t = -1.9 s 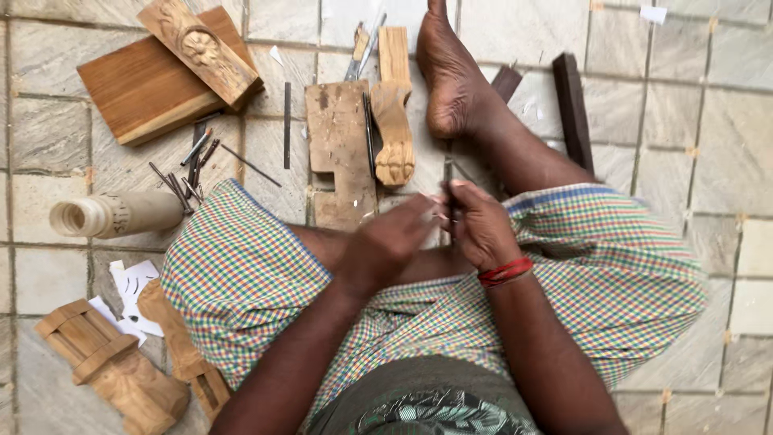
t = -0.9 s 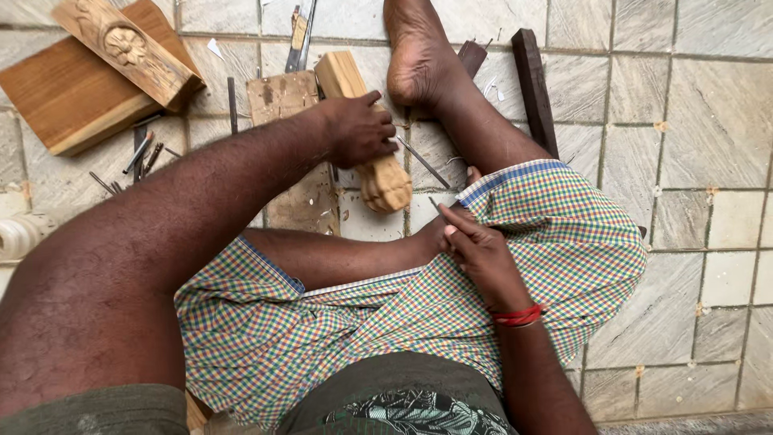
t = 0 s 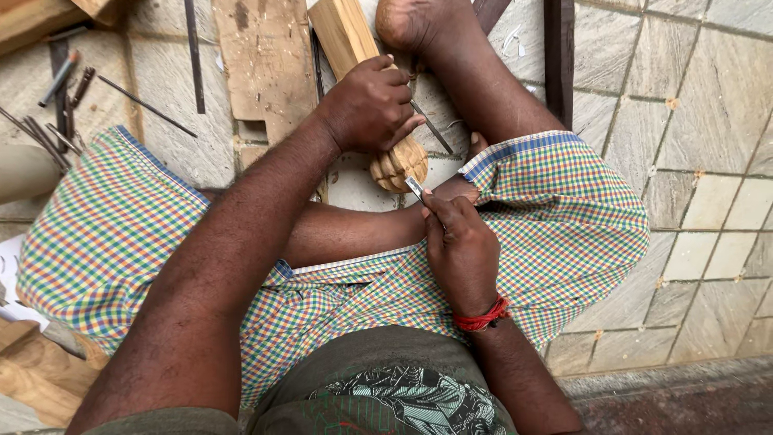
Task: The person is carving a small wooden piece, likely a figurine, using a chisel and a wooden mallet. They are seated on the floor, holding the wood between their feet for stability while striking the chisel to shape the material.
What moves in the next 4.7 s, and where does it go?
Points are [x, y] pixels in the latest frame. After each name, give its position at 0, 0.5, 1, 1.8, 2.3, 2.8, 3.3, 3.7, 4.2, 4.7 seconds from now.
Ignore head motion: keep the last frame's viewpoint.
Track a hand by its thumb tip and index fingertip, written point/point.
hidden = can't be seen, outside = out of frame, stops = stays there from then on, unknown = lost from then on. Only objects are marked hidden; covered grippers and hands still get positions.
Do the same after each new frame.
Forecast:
carved wooden paw-shaped leg: [372, 99] [367, 98] [370, 96] [371, 95] [370, 93] [370, 90] [369, 89] [374, 92] [379, 90] [492, 86]
short flat silver chisel: [418, 191] [415, 186] [418, 185] [413, 188] [414, 184] [409, 182] [406, 177] [501, 144] [388, 142] hidden
notched wooden block: [268, 85] [268, 85] [268, 85] [268, 85] [268, 85] [268, 85] [268, 85] [268, 85] [275, 82] [303, 34]
left hand: [423, 123]/[397, 113] [422, 123]/[395, 114] [420, 121]/[398, 111] [417, 121]/[396, 107] [416, 119]/[395, 108] [413, 116]/[393, 106] [411, 113]/[397, 104] [393, 116]/[402, 74] [337, 159]/[267, 90] [343, 108]/[296, 7]
right hand: [429, 211]/[427, 193] [427, 211]/[426, 195] [426, 204]/[424, 186] [419, 209]/[416, 192] [423, 204]/[418, 191] [416, 201]/[411, 188] [420, 195]/[413, 181] [503, 156]/[484, 144] [359, 175]/[419, 125] [497, 177]/[486, 143]

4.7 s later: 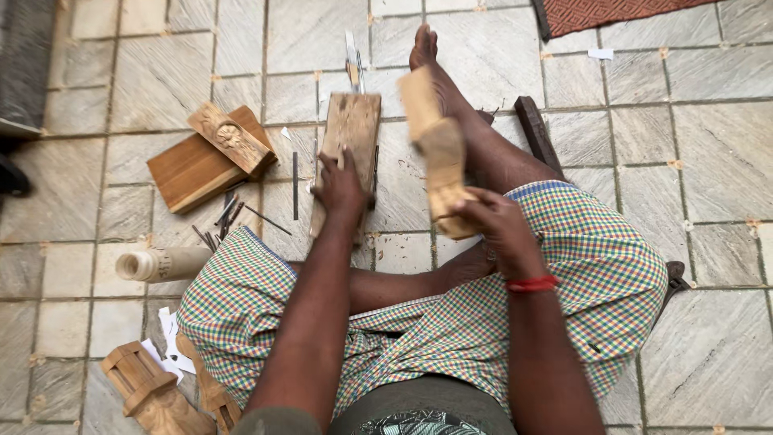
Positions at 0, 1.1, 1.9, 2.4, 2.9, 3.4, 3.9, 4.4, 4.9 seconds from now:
carved wooden paw-shaped leg: [440, 151] [380, 224] stops
short flat silver chisel: hidden [454, 132] [433, 179] [420, 171] [399, 168] stops
notched wooden block: [348, 160] [351, 121] stops
long dark flat chisel: [295, 185] [295, 185] [295, 185] [295, 185] [275, 161] [363, 222] [673, 186] [539, 219] [502, 97]
left hand: [376, 198]/[343, 146] [388, 246]/[364, 229] [322, 213]/[328, 208] [299, 176]/[279, 176] [291, 179]/[268, 179] [370, 231]/[368, 225] [373, 205]/[372, 195] [391, 222]/[393, 208] [414, 328]/[414, 325]
right hand: [460, 205]/[461, 193] [459, 145]/[457, 140] [444, 186]/[444, 175] [428, 179]/[429, 164] [436, 170]/[435, 158] [382, 232]/[361, 207] [646, 197]/[632, 184] [532, 224]/[520, 218] [491, 112]/[506, 93]

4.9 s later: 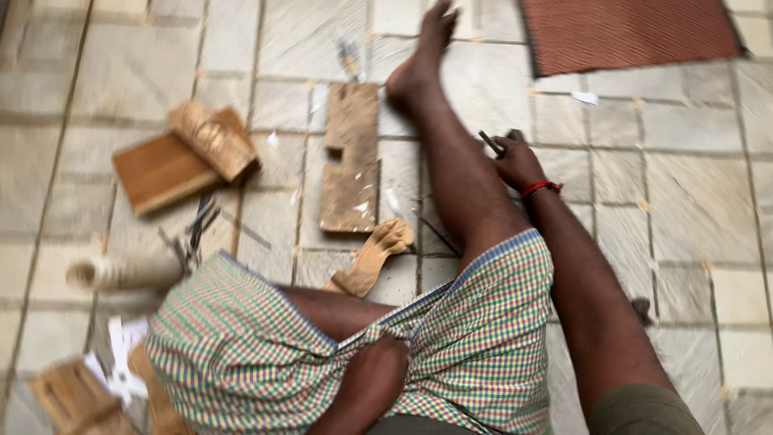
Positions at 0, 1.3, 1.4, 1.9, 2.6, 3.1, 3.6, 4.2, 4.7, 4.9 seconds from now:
long dark flat chisel: [493, 145] [334, 184] [328, 182] [329, 186] [335, 196] [339, 194] [325, 200] [326, 194] [337, 193] [337, 193]
left hand: [403, 367]/[402, 363] [345, 203]/[336, 173] [345, 203]/[338, 175] [349, 209]/[341, 179] [355, 210]/[318, 170] [357, 212]/[319, 174] [351, 207]/[339, 178] [349, 206]/[338, 176] [348, 200]/[343, 182] [352, 208]/[338, 177]
right hand: [481, 158]/[495, 142] [372, 194]/[362, 183] [366, 196]/[359, 187] [366, 196]/[360, 194] [368, 203]/[364, 202] [373, 203]/[367, 202] [358, 200]/[352, 199] [356, 190]/[355, 192] [365, 195]/[365, 197] [365, 192]/[365, 194]

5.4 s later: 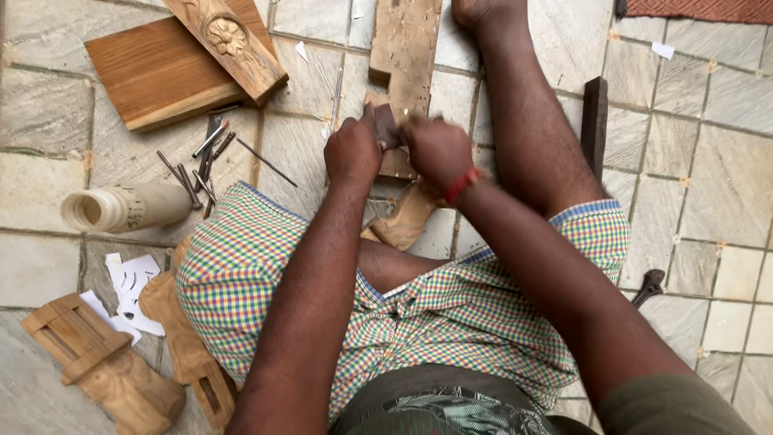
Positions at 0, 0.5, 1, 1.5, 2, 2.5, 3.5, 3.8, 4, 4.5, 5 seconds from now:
long dark flat chisel: [405, 130] [398, 118] [402, 135] [398, 116] [405, 135] [392, 107] [442, 191] stops
left hand: [382, 145]/[367, 103] [379, 142]/[363, 97] [376, 141]/[360, 100] [381, 143]/[364, 100] [374, 135]/[359, 96] [378, 139]/[360, 100] [449, 204]/[451, 180] [447, 206]/[446, 185] [446, 204]/[446, 181] [443, 195]/[442, 173] [441, 199]/[418, 124]
right hand: [404, 132]/[406, 134] [407, 128]/[404, 127] [405, 137]/[401, 134] [404, 126]/[407, 126] [410, 139]/[408, 136] [401, 124]/[404, 124] [454, 194]/[437, 194] [452, 199]/[437, 199] [453, 197]/[436, 198] [454, 197]/[436, 196] [454, 204]/[436, 199]

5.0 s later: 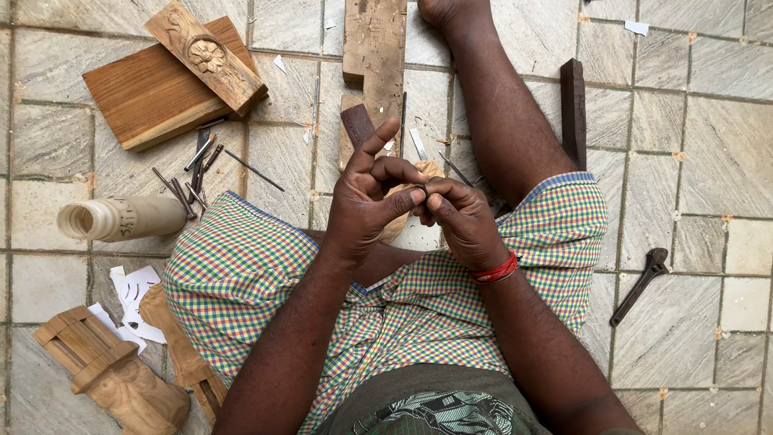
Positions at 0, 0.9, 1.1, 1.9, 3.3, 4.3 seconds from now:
long dark flat chisel: [423, 190] [436, 130] [434, 138] [419, 140] [422, 142] [441, 167]
small reddish-brown sharpening stone: [358, 124] [361, 126] [370, 123] [389, 142] [394, 148] [391, 159]
left hand: [418, 193]/[395, 125] [364, 139]/[341, 109] [374, 120]/[356, 104] [385, 128]/[375, 97] [389, 132]/[380, 99] [391, 137]/[387, 98]
right hand: [437, 199]/[421, 196] [443, 140]/[438, 131] [437, 148]/[433, 137] [423, 166]/[417, 156] [423, 162]/[416, 152] [418, 168]/[412, 157]

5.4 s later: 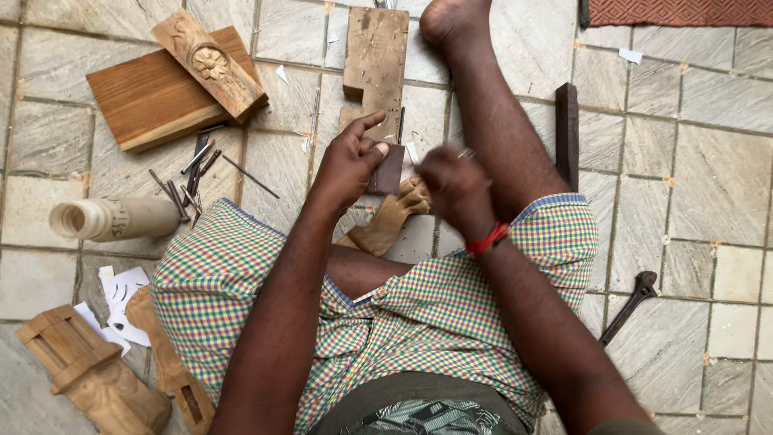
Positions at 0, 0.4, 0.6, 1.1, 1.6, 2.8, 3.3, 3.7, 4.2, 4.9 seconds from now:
carved wooden paw-shaped leg: [388, 221] [388, 221] [388, 221] [388, 221] [388, 221] [388, 221] [388, 221] [399, 225] [410, 224] [410, 224]
long dark flat chisel: [429, 172] [460, 166] [456, 168] [432, 167] [430, 171] [439, 222] [435, 219] [322, 178] [412, 140] [449, 157]
small reddish-brown sharpening stone: [385, 168] [356, 130] [359, 139] [362, 152] stops
dark wooden mallet bar: [566, 137] [566, 137] [566, 137] [566, 137] [566, 137] [566, 137] [566, 137] [566, 137] [566, 137] [607, 148]
left hand: [386, 146]/[383, 110] [343, 117]/[342, 103] [353, 122]/[356, 108] [427, 162]/[417, 121] [423, 160]/[414, 120] [425, 234]/[434, 224] [403, 240]/[405, 228] [356, 209]/[357, 201] [429, 165]/[422, 161] [440, 183]/[435, 173]
right hand: [419, 165]/[413, 160] [467, 150]/[462, 142] [460, 153]/[451, 144] [445, 170]/[430, 163] [441, 172]/[427, 167] [449, 225]/[455, 231] [475, 222]/[476, 213] [392, 256]/[365, 242] [488, 227]/[481, 200] [592, 163]/[603, 140]

